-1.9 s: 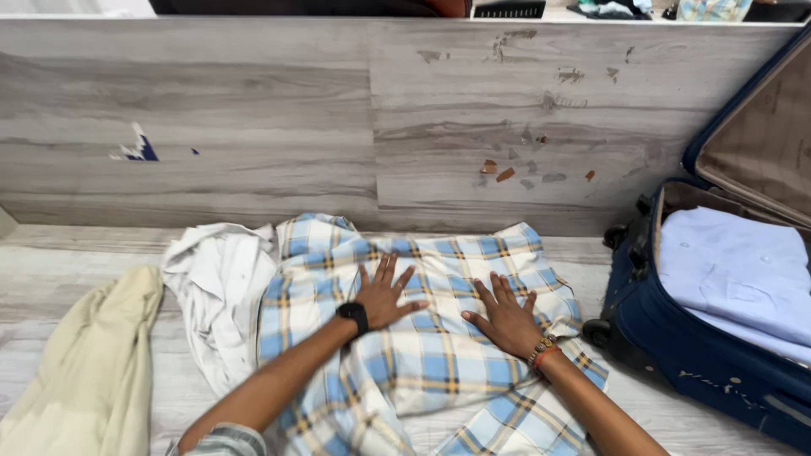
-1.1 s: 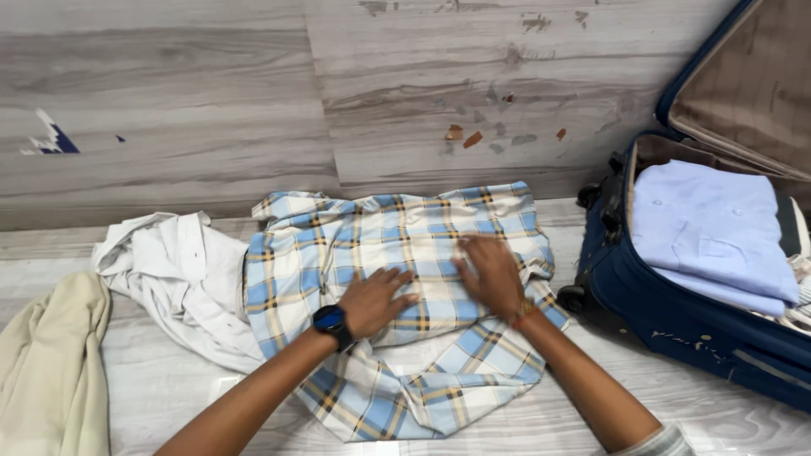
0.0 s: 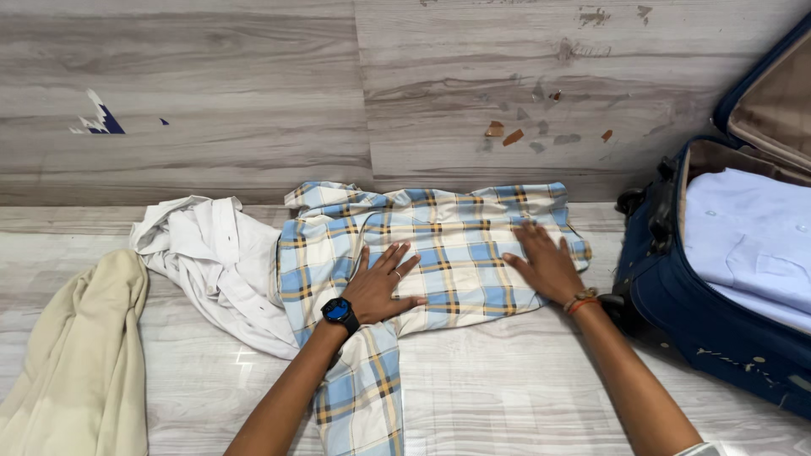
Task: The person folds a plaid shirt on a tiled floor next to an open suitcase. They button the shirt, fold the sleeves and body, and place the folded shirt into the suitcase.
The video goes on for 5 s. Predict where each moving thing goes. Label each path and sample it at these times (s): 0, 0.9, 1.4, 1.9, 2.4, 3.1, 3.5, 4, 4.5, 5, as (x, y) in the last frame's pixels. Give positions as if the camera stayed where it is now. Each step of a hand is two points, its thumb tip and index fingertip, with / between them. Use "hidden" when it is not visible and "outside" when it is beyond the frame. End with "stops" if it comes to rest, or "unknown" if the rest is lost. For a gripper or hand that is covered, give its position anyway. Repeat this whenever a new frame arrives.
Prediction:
blue and white plaid shirt: (424, 263) (425, 252) (421, 254) (412, 255) (420, 253) (447, 333) (441, 349) (438, 327) (435, 307) (419, 301)
left hand: (425, 302)/(415, 254) (407, 266)/(406, 266) (397, 264)/(385, 284) (417, 295)/(404, 294) (366, 336)/(380, 299) (295, 434)/(314, 385) (421, 305)/(414, 264) (402, 298)/(386, 264) (391, 280)/(389, 267) (381, 269)/(381, 275)
right hand: (503, 258)/(512, 231) (543, 289)/(553, 263) (579, 221)/(583, 204) (505, 222)/(517, 223) (615, 181)/(628, 181) (649, 298)/(681, 281) (463, 290)/(470, 250) (484, 256)/(498, 234) (369, 205)/(375, 200) (372, 148)/(365, 140)

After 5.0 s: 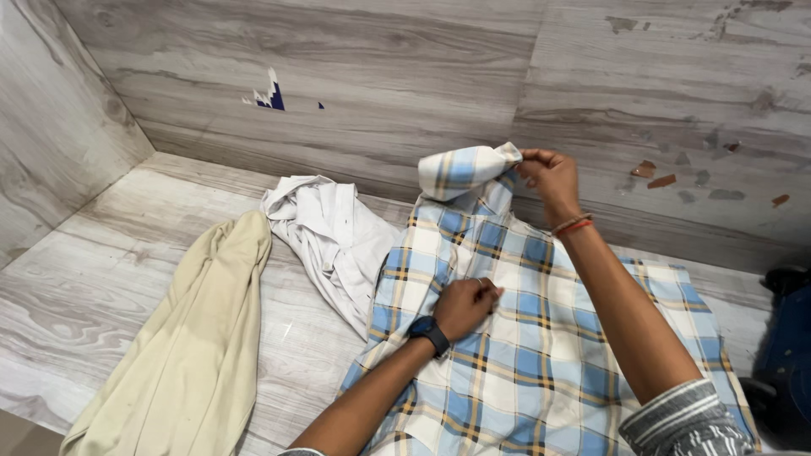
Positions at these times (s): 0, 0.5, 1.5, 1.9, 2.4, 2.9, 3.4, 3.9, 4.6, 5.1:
blue and white plaid shirt: (532, 336) (527, 368) (535, 386) (531, 398) (535, 418) (539, 388) (531, 365) stops
left hand: (498, 291)/(494, 297) (455, 292)/(469, 301) (419, 259)/(434, 268) (393, 249)/(418, 261) (381, 281)/(372, 284) (477, 285)/(461, 247) (474, 268)/(455, 235) (429, 236)/(445, 248) (387, 223)/(437, 248) (406, 261)/(443, 267)
right hand: (519, 168)/(513, 159) (557, 330)/(538, 307) (724, 302)/(717, 303) (729, 367)/(728, 376) (697, 368)/(690, 344) (589, 331)/(604, 293) (643, 302)/(674, 284) (475, 408)/(477, 367) (463, 432)/(464, 409) (544, 323)/(540, 332)

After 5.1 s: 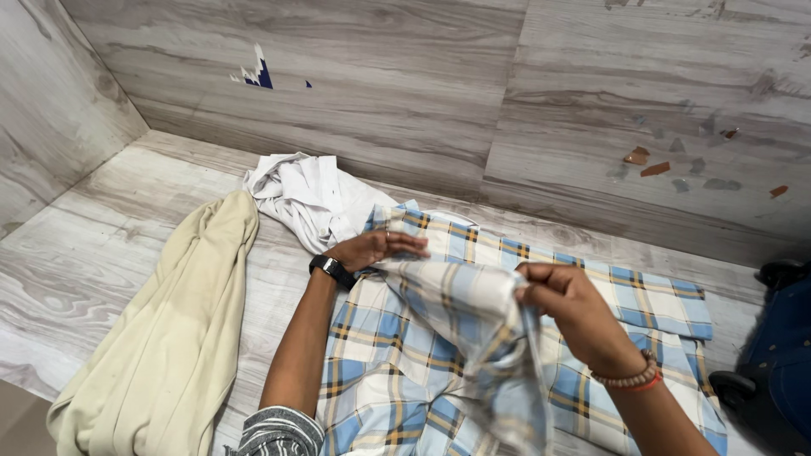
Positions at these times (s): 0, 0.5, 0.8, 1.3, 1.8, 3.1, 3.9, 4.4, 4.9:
blue and white plaid shirt: (507, 336) (500, 330) (502, 333) (501, 327) (501, 321) (509, 317) (501, 305) (504, 306) (500, 300)
left hand: (382, 237)/(421, 243) (399, 254)/(399, 254) (404, 246)/(403, 249) (411, 234)/(416, 225) (418, 212)/(414, 199) (495, 282)/(490, 254) (492, 264)/(482, 239) stops
right hand: (513, 296)/(510, 305) (575, 284)/(579, 280) (629, 275)/(627, 264) (626, 285)/(628, 281) (633, 273)/(647, 268) (520, 358)/(526, 311) (624, 307)/(673, 292) (574, 323)/(587, 291) (621, 313)/(658, 290)

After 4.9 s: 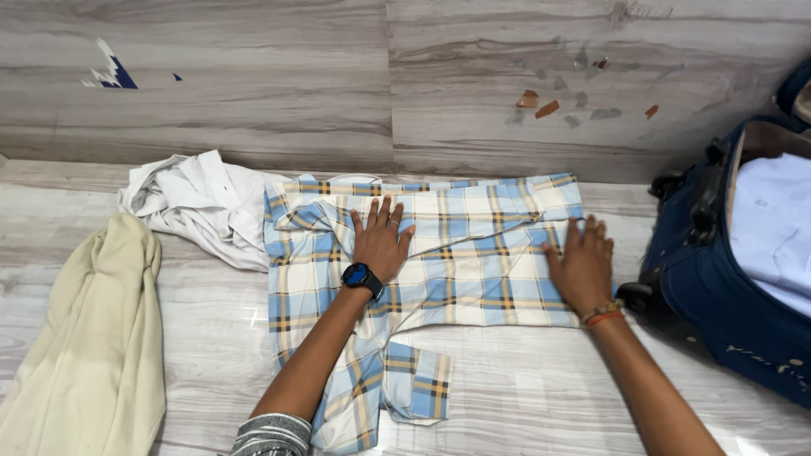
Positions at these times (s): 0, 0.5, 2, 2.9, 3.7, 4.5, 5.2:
blue and white plaid shirt: (428, 260) (431, 264) (429, 267) (422, 228) (414, 216) (425, 220) (421, 220)
left hand: (411, 227)/(398, 205) (385, 277)/(387, 254) (281, 332)/(294, 322) (286, 224)/(288, 210) (275, 240)/(267, 201) (236, 232)/(237, 216) (239, 250)/(235, 246)
right hand: (535, 246)/(564, 217) (438, 333)/(436, 279) (591, 290)/(587, 284) (474, 224)/(485, 218) (435, 157)/(444, 140) (386, 270)/(365, 247) (373, 271)/(365, 252)

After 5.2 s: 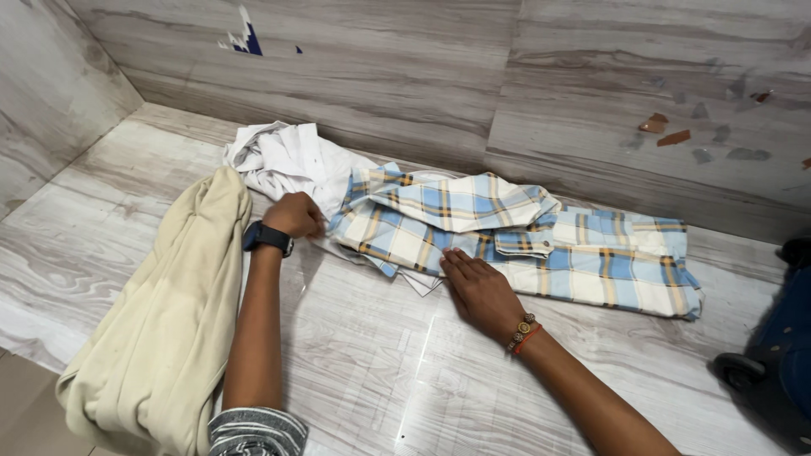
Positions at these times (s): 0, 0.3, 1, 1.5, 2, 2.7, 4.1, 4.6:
blue and white plaid shirt: (509, 241) (510, 237) (514, 244) (512, 247) (503, 245) (517, 242) (474, 238) (484, 236)
left hand: (319, 229)/(317, 224) (403, 193)/(404, 208) (435, 241)/(426, 214) (411, 218)/(405, 226) (408, 216)/(398, 200) (486, 220)/(480, 185) (468, 200)/(486, 207) (502, 232)/(494, 187)
right hand: (447, 282)/(442, 260) (480, 262)/(491, 242) (695, 208)/(677, 208) (679, 257)/(648, 244) (649, 235)/(661, 216) (579, 224)/(577, 204) (598, 180)/(583, 169) (567, 213)/(585, 209)

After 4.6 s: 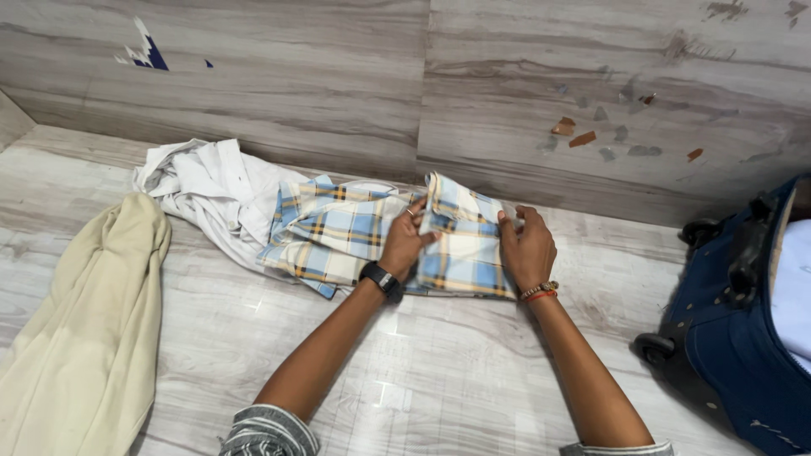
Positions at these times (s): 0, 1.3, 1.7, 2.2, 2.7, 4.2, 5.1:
blue and white plaid shirt: (424, 241) (509, 259) (491, 257) (480, 266) (478, 266) (543, 299) (563, 299)
left hand: (441, 235)/(431, 191) (461, 204)/(484, 227) (474, 238)/(466, 220) (460, 229)/(452, 200) (458, 234)/(442, 210) (475, 235)/(466, 219) (551, 270)/(514, 241)
right hand: (500, 214)/(516, 209) (537, 232)/(553, 181) (538, 223)/(555, 193) (460, 238)/(466, 214) (497, 240)/(533, 228) (608, 262)/(627, 231) (590, 271)/(597, 235)

